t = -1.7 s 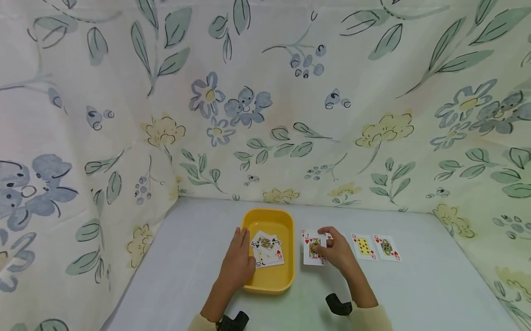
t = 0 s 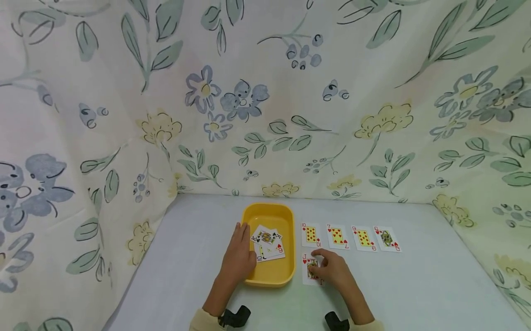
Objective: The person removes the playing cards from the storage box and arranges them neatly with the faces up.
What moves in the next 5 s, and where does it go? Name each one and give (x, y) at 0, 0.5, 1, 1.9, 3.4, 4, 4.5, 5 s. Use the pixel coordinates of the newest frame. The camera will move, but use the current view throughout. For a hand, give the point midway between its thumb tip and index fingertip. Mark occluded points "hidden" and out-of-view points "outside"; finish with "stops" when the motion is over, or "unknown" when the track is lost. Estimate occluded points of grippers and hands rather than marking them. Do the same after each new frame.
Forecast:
king of clubs playing card: (266, 237) (266, 237) (266, 237) (266, 238) (270, 226) (294, 231) (310, 245) (329, 266)
right hand: (311, 264) (307, 248) (283, 223) (262, 232) (271, 221) (296, 225) (313, 235) (334, 256)

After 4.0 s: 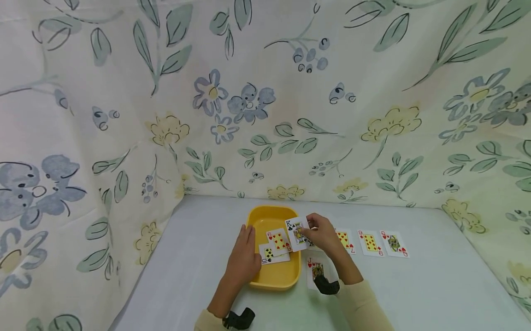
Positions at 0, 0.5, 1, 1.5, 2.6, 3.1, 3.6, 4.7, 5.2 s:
king of clubs playing card: (300, 234) (315, 248) (335, 269) (347, 274) stops
right hand: (301, 227) (319, 238) (340, 260) (354, 265) (352, 265) (314, 232) (280, 221) (269, 238) (269, 238)

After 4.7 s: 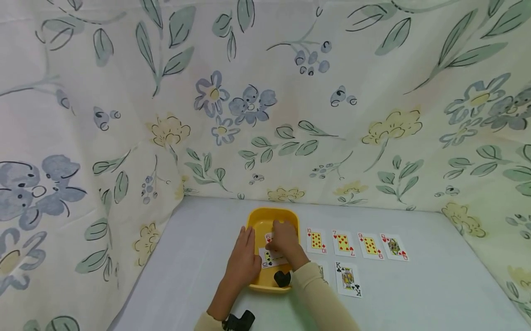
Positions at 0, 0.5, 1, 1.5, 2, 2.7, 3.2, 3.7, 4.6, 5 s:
six of hearts playing card: (277, 243) (274, 243) (271, 242) (285, 242) (314, 254) (364, 274) (376, 280) stops
right hand: (269, 240) (269, 240) (269, 231) (286, 230) (316, 242) (370, 263) (383, 271) (386, 270) (366, 249) (341, 230)

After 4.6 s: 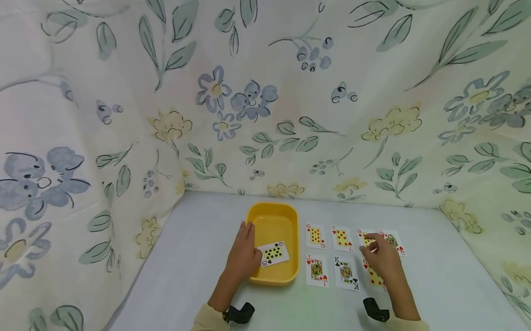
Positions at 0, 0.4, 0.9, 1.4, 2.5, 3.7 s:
ten of clubs playing card: (274, 254) (274, 254) (274, 254) (274, 254) (274, 249) (320, 247)
right hand: (364, 245) (340, 226) (288, 221) (270, 239) (270, 242) (328, 246)

